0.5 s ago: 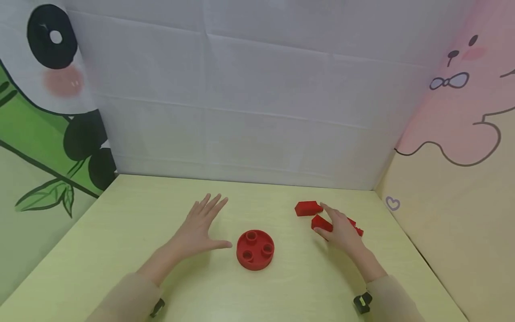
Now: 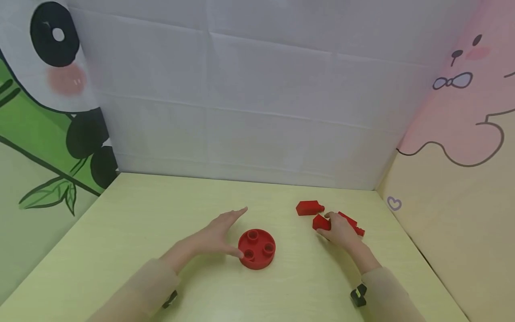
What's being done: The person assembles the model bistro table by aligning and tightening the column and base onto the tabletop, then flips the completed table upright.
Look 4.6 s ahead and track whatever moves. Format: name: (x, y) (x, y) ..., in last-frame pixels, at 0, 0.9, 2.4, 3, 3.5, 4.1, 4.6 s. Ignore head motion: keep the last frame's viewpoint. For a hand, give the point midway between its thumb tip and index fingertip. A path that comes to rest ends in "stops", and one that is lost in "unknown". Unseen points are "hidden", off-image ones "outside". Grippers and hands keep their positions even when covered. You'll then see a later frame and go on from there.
red block leg with threaded tip: (323, 224) (325, 220) (285, 224) (281, 233) (278, 236) (278, 239) (275, 240)
left hand: (239, 230) (247, 244) stops
right hand: (314, 224) (316, 215) (283, 222) (278, 232) (273, 236) (266, 241) (263, 241)

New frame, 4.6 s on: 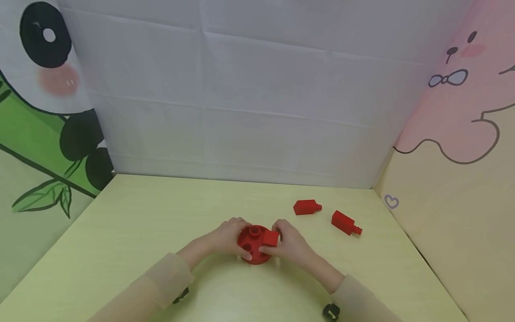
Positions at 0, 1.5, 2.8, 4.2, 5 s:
right hand: (259, 241) (259, 230) (257, 230) (264, 234) (268, 235)

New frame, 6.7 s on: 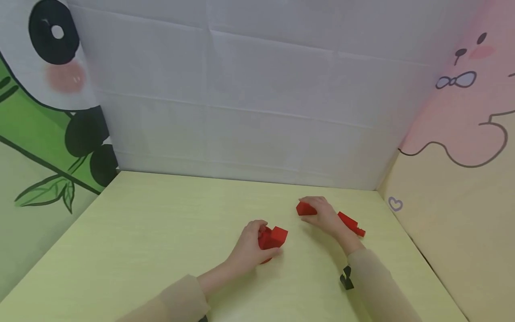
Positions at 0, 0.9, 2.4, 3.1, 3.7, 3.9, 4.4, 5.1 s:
red round tabletop with three sockets: (262, 242) (255, 243) (259, 237) (259, 236) (260, 236) (261, 234) stops
red block leg with threaded tip: (276, 238) (276, 237) (263, 237) (257, 237) (252, 233) (252, 231) (252, 227) (252, 225)
red block leg with threaded tip: (307, 208) (305, 208) (304, 194) (288, 209) (278, 221) stops
left hand: (267, 235) (273, 232) (257, 235) (249, 234) (244, 226) (244, 224) (244, 217) (246, 224)
right hand: (293, 209) (295, 205) (301, 189) (287, 206) (276, 218) (274, 218) stops

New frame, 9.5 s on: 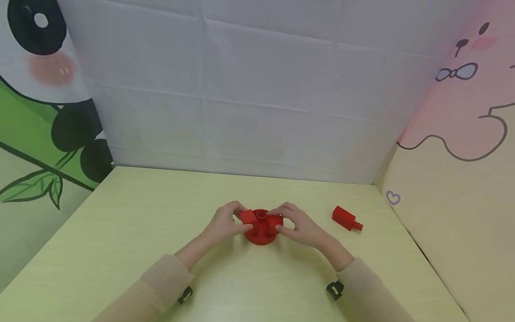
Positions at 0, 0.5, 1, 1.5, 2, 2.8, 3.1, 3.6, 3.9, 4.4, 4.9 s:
right hand: (266, 220) (260, 218) (258, 214) (259, 216) (259, 218) (263, 212) (263, 209) (269, 212) (271, 215) (271, 221) (270, 220)

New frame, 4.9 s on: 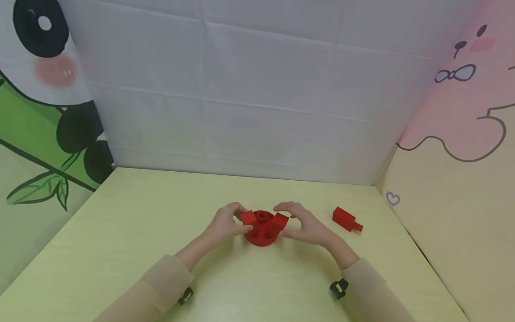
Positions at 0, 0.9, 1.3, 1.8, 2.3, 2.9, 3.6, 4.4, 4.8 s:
red block leg with threaded tip: (250, 221) (251, 221) (250, 221) (246, 220) (244, 217) (245, 209) (248, 203) stops
red block leg with threaded tip: (277, 224) (276, 225) (277, 225) (273, 228) (267, 230) (258, 227) (255, 223) stops
red block leg with threaded tip: (346, 220) (346, 220) (346, 220) (346, 220) (346, 220) (344, 219) (342, 217) (334, 200) (325, 195)
left hand: (243, 220) (243, 220) (243, 220) (240, 216) (236, 209) (237, 200) (234, 194) (248, 221) (251, 221)
right hand: (270, 221) (272, 224) (284, 214) (318, 204) (336, 208) (329, 211) (329, 211) (323, 190) (317, 186)

